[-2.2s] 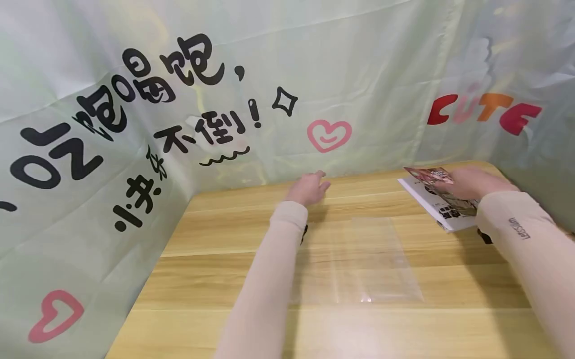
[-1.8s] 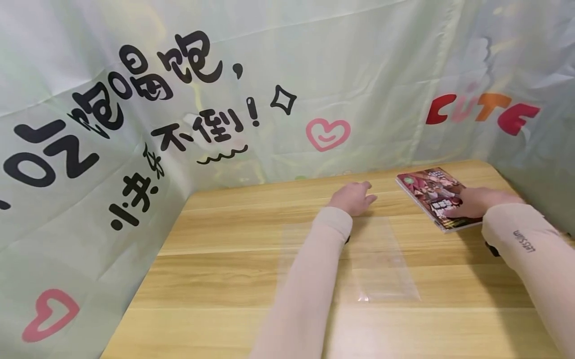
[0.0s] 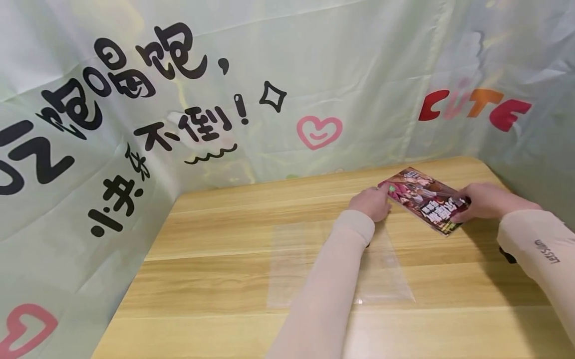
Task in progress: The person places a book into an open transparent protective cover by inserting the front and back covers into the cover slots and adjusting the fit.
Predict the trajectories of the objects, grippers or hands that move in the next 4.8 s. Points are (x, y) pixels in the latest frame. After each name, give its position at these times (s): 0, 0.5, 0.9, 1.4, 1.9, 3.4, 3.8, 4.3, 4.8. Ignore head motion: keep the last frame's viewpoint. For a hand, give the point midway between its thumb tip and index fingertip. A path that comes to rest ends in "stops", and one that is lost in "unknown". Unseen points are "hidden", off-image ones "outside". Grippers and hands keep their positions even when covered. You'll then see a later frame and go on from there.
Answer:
illustrated paperback book: (426, 199) (424, 201) (427, 202) (429, 201) (430, 194) (426, 179) (418, 182) (409, 189) (404, 193)
left hand: (397, 198) (395, 206) (395, 206) (394, 207) (394, 208) (382, 159) (378, 165) (366, 176) (358, 182)

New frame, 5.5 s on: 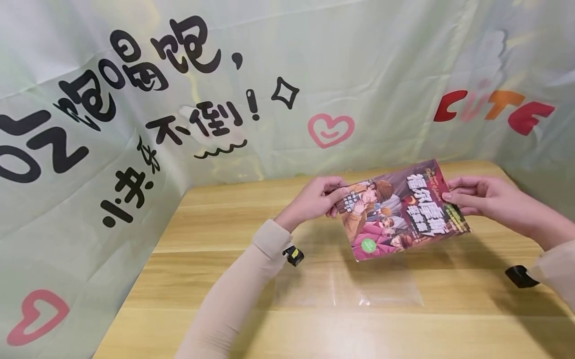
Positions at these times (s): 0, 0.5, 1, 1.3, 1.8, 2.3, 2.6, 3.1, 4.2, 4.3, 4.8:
illustrated paperback book: (402, 211) (386, 211) (380, 220) (376, 226) (375, 236) (376, 241) (377, 247) (376, 252) (373, 258) stops
left hand: (355, 196) (342, 203) (339, 222) (335, 233) (339, 258) (346, 274) (349, 286) (353, 295) (350, 296) stops
right hand: (449, 196) (443, 213) (436, 210) (430, 207) (420, 202) (408, 198) (398, 201) (389, 206) (382, 215) (382, 217) (383, 220)

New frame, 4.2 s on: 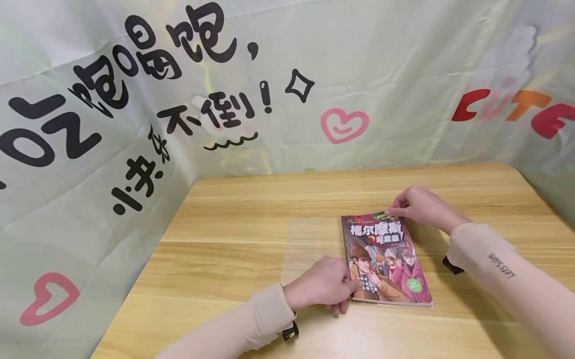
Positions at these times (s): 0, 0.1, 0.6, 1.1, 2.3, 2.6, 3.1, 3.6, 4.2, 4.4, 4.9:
illustrated paperback book: (385, 258) (385, 258) (385, 259) (385, 260) (398, 251) (397, 251) stops
transparent plastic book cover: (314, 242) (314, 242) (314, 242) (314, 242) (331, 240) (350, 272) (345, 257) (345, 257) (343, 258) stops
left hand: (361, 296) (361, 297) (360, 301) (359, 301) (370, 289) (352, 253) (336, 244) stops
right hand: (394, 215) (395, 217) (395, 220) (394, 220) (426, 226) (427, 232) (427, 231) (426, 228) (420, 219) (414, 213) (389, 204)

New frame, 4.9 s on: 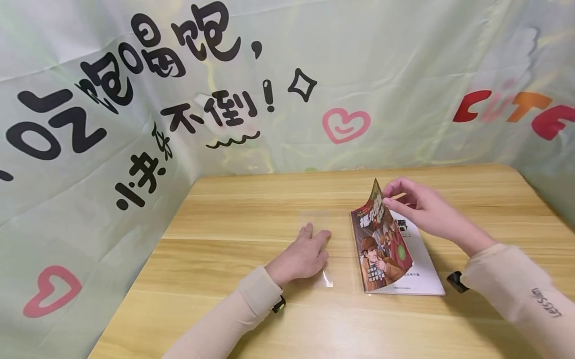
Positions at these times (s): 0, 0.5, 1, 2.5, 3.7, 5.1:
illustrated paperback book: (394, 246) (392, 252) (390, 252) (380, 250) (374, 248) (363, 249)
transparent plastic book cover: (341, 253) (342, 252) (342, 252) (317, 250) (310, 224) (301, 221)
left hand: (334, 242) (336, 242) (333, 240) (330, 237) (327, 252) (325, 248)
right hand: (390, 202) (366, 208) (360, 217) (343, 231) (341, 223) (352, 242)

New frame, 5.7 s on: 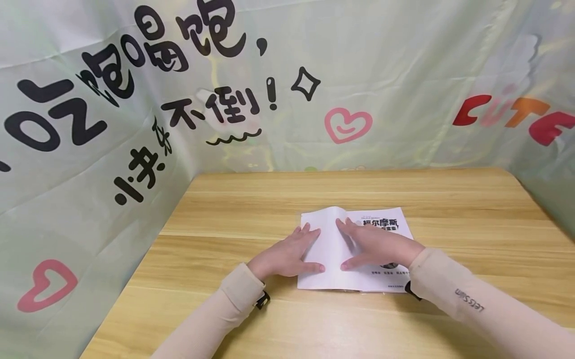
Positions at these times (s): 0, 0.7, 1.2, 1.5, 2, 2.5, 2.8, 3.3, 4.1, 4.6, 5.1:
right hand: (345, 243) (340, 250) (350, 251) (367, 241) (396, 227) (395, 226) (394, 225) (395, 225) (402, 226) (414, 229) (414, 220)

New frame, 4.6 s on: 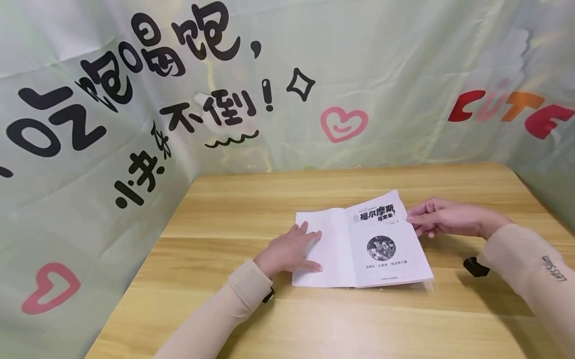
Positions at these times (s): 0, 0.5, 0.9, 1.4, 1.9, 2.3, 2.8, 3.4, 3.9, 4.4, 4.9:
illustrated paperback book: (358, 244) (362, 241) (357, 240) (350, 240) (344, 240) (337, 242) (330, 244) (327, 246) stops
right hand: (411, 226) (410, 216) (395, 209) (379, 206) (367, 206) (355, 207) (339, 212) (327, 219) (321, 222) stops

